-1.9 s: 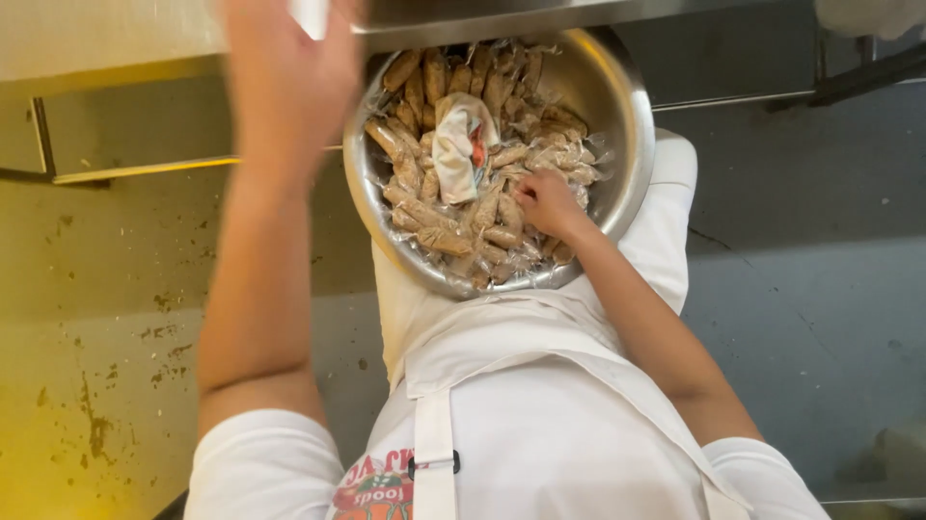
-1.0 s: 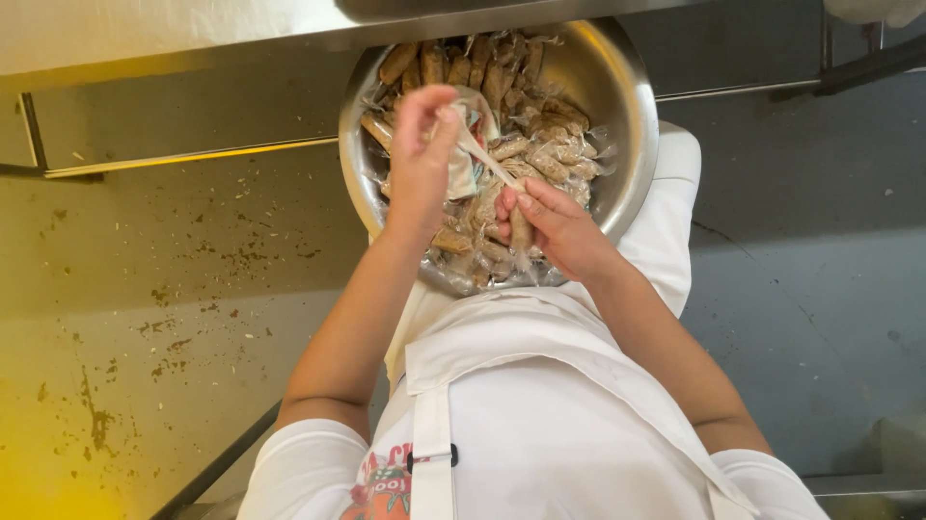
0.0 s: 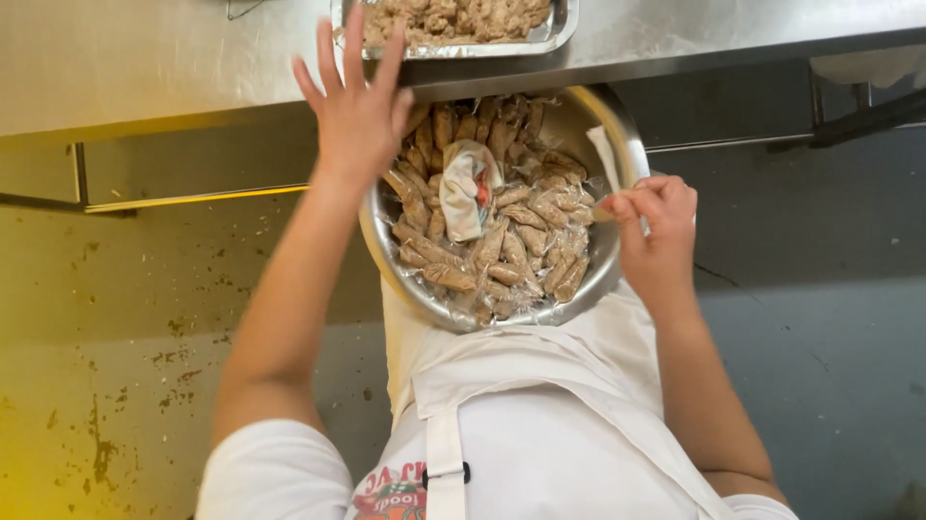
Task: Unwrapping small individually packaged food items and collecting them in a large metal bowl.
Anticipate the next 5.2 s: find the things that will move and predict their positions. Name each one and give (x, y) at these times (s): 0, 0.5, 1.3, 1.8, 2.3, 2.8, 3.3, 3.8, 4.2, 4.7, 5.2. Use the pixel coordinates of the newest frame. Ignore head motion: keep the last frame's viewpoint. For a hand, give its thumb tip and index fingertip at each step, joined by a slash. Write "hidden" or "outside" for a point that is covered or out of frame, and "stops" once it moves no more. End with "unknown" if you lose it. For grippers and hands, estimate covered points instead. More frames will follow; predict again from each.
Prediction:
white patterned cloth: (466, 188) (466, 188) (466, 188) (466, 188) (497, 223) (430, 218) stops
plastic-wrapped sausage: (608, 211) (518, 233) (511, 251) (514, 249) (527, 249) (487, 212) hidden hidden hidden hidden hidden
plastic-wrapped sausage: hidden hidden hidden hidden hidden hidden hidden (521, 255) (527, 259) (578, 206) (539, 212)
left hand: (412, 93)/(404, 37) (491, 210)/(505, 225) (503, 240)/(502, 236) (505, 219)/(504, 217) (511, 226)/(507, 199) (473, 213)/(440, 157) (442, 107)/(445, 70) (498, 155)/(508, 172) (502, 210)/(532, 188) (473, 143)/(485, 142) (425, 177)/(420, 142)
right hand: (613, 201)/(598, 207) (521, 202)/(515, 202) (510, 235)/(512, 221) (512, 237)/(503, 235) (518, 221)/(511, 220) (500, 187)/(489, 179) (541, 166)/(543, 181) (527, 216)/(519, 229) (522, 221)/(513, 242) (577, 204)/(566, 219) (527, 210)/(526, 210)

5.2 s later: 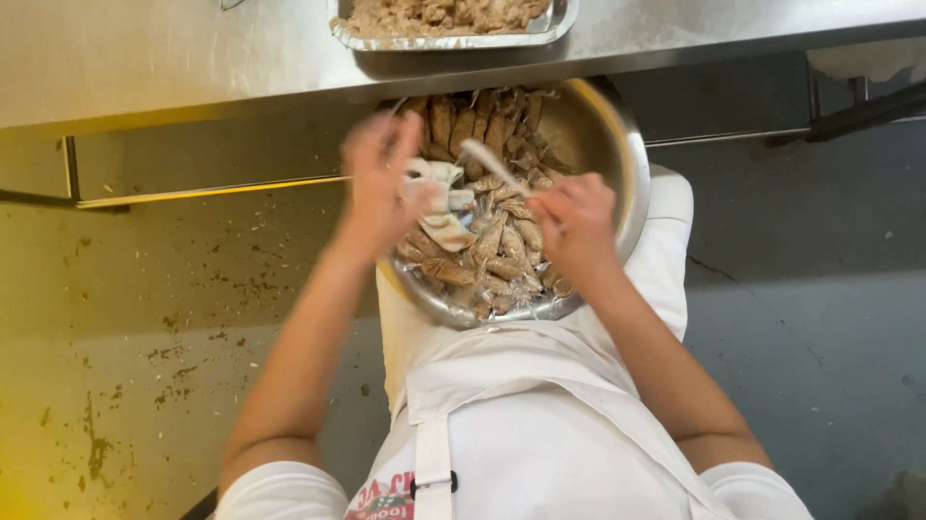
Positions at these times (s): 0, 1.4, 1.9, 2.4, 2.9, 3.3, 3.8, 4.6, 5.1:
white patterned cloth: (440, 204) (440, 204) (436, 213) (493, 222) (470, 218) (445, 172) stops
plastic-wrapped sausage: (538, 205) (496, 259) (502, 263) (515, 257) (495, 244) (492, 209) hidden hidden hidden
left hand: (424, 170)/(419, 134) (490, 247)/(493, 240) (436, 195)/(434, 177) (507, 235)/(503, 216) (486, 217)/(490, 218) (500, 225)/(482, 165) (490, 183)/(485, 159) (469, 139)/(482, 132) (518, 233)/(529, 209)
right hand: (526, 203)/(526, 203) (495, 246)/(493, 238) (496, 234)/(484, 238) (511, 224)/(500, 219) (495, 240)/(489, 249) (518, 185)/(508, 179) (536, 165)/(539, 176) (528, 227)/(521, 243) (526, 231)/(518, 244)

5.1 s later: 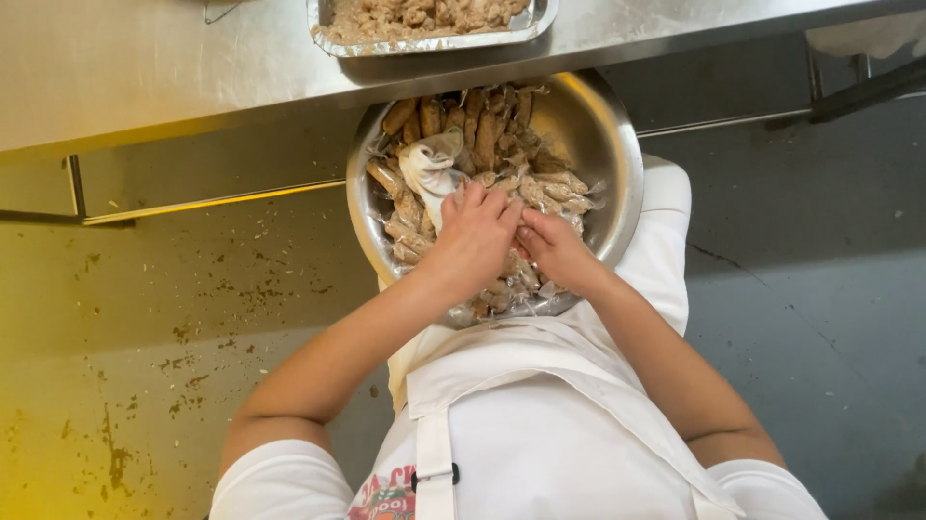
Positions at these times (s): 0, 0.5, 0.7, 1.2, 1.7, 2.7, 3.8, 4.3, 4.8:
plastic-wrapped sausage: (524, 243) (570, 209) (631, 209) (513, 200) (498, 215) (499, 242) (462, 216) hidden hidden
left hand: (509, 231)/(519, 207) (496, 170)/(498, 169) (383, 37)/outside (504, 206)/(519, 220) (497, 208)/(495, 190) (486, 216)/(488, 211) (452, 228)/(466, 190) (497, 204)/(500, 214) (535, 207)/(533, 204)
right hand: (517, 229)/(510, 243) (576, 212)/(567, 225) (630, 187)/(611, 201) (504, 182)/(504, 182) (501, 211)/(500, 200) (498, 229)/(489, 231) (526, 153)/(520, 152) (530, 212)/(532, 212) (546, 210)/(557, 177)

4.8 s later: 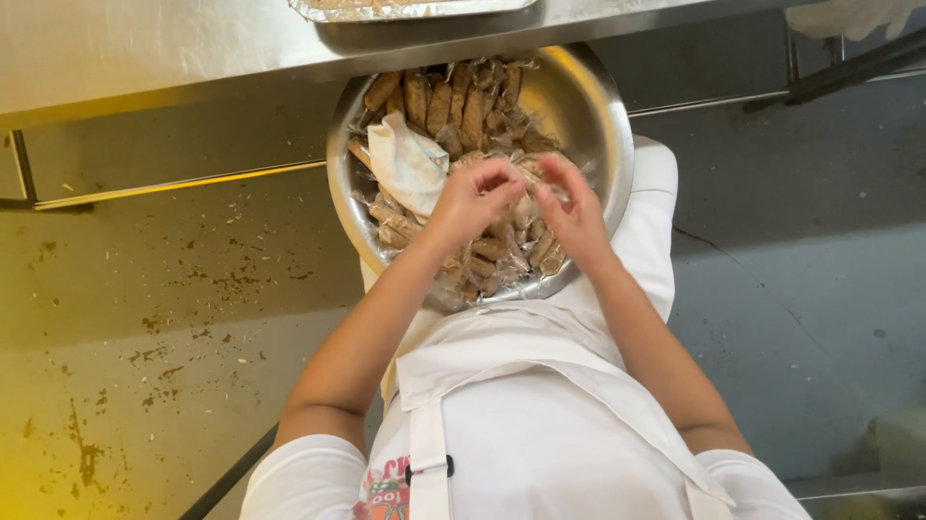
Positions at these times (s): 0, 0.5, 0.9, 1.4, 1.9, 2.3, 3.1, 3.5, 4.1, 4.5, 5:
plastic-wrapped sausage: (522, 207) (505, 243) (514, 236) (514, 237) (564, 185) (602, 200) (508, 219) (514, 221) (478, 162) (483, 208) (494, 244)
left hand: (528, 188)/(526, 184) (465, 136)/(479, 162) (435, 142)/(444, 123) (501, 221)/(512, 191) (485, 118)/(484, 131) (282, 55)/outside (251, 57)/outside (250, 47)/(274, 4) (466, 182)/(483, 200) (476, 183)/(486, 179) (486, 237)/(484, 234)
right hand: (539, 191)/(550, 157) (498, 199)/(493, 212) (502, 199)/(501, 218) (504, 210)/(497, 226) (573, 187)/(558, 201) (609, 178)/(589, 196) (507, 216)/(498, 223) (513, 216)/(506, 221) (492, 141)/(481, 151) (482, 203)/(480, 198) (494, 227)/(488, 217)

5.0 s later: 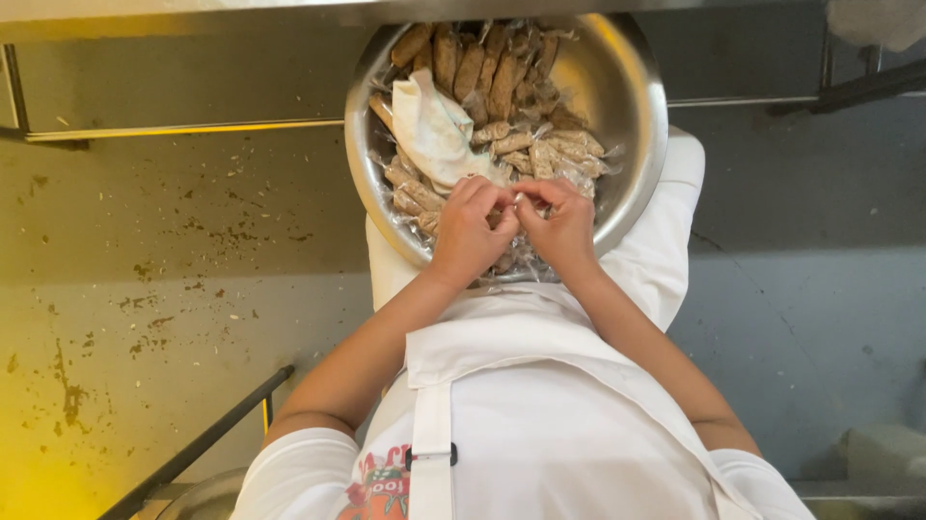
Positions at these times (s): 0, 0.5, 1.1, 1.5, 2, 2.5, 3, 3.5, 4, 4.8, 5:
white patterned cloth: (434, 133) (434, 133) (439, 120) (493, 168) (448, 115) stops
plastic-wrapped sausage: hidden hidden hidden hidden (562, 187) (549, 172) (532, 214) (544, 219) (541, 215) (580, 162) (532, 150)
left hand: (509, 209)/(508, 205) (506, 216)/(510, 213) (466, 183)/(463, 176) (482, 169)/(492, 184) (482, 161)/(511, 127) (549, 175)/(547, 134) (498, 95)/(511, 130) (528, 164)/(547, 159) (528, 181)/(535, 164) (470, 102)/(462, 41) (524, 143)/(531, 165)
right hand: (517, 200)/(513, 188) (514, 216)/(512, 211) (525, 194)/(513, 195) (483, 212)/(476, 214) (570, 164)/(590, 189) (562, 136)/(556, 135) (540, 172)/(530, 188) (532, 181)/(522, 187) (540, 184)/(528, 187) (568, 145)/(567, 156) (518, 127)/(513, 130)

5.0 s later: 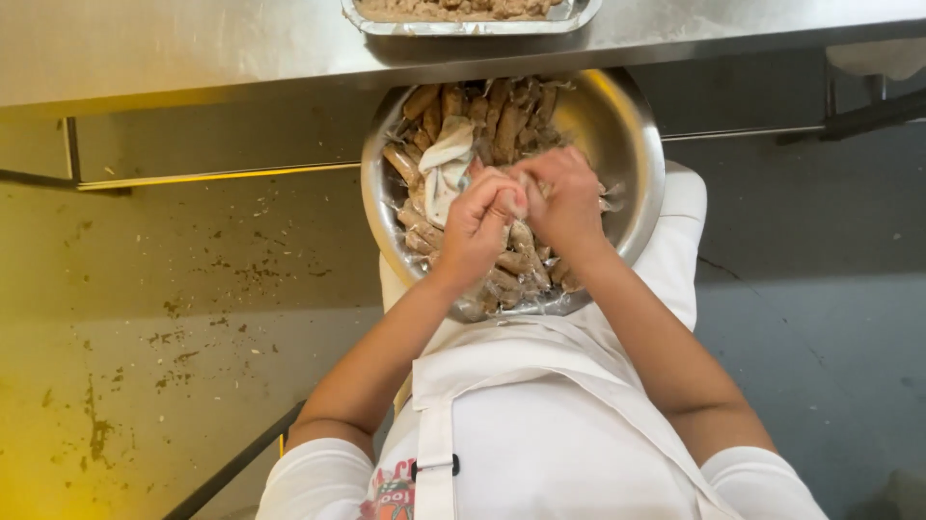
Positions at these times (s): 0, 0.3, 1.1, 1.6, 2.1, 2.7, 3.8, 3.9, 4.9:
white patterned cloth: (447, 166) (447, 166) (447, 166) (447, 166) (447, 166) (447, 166) (502, 202) (500, 181) (462, 172)
plastic-wrapped sausage: (530, 195) (503, 234) (501, 169) (503, 182) (524, 185) (523, 232) (537, 211) (527, 205) hidden
metal safety pin: hidden hidden hidden hidden outside (252, 30) stops
left hand: (521, 190)/(529, 210) (492, 189)/(500, 217) (314, 78)/(323, 72) (480, 148)/(481, 162) outside (514, 221)/(508, 217) (510, 188)/(515, 175) (511, 172)/(515, 165) (484, 103)/(496, 67)
right hand: (517, 174)/(512, 177) (506, 192)/(501, 201) (532, 155)/(529, 154) (526, 164)/(524, 163) (558, 175)/(555, 172) (528, 214)/(539, 199) (522, 185)/(512, 191) (514, 183)/(512, 195) (535, 216)/(543, 207)

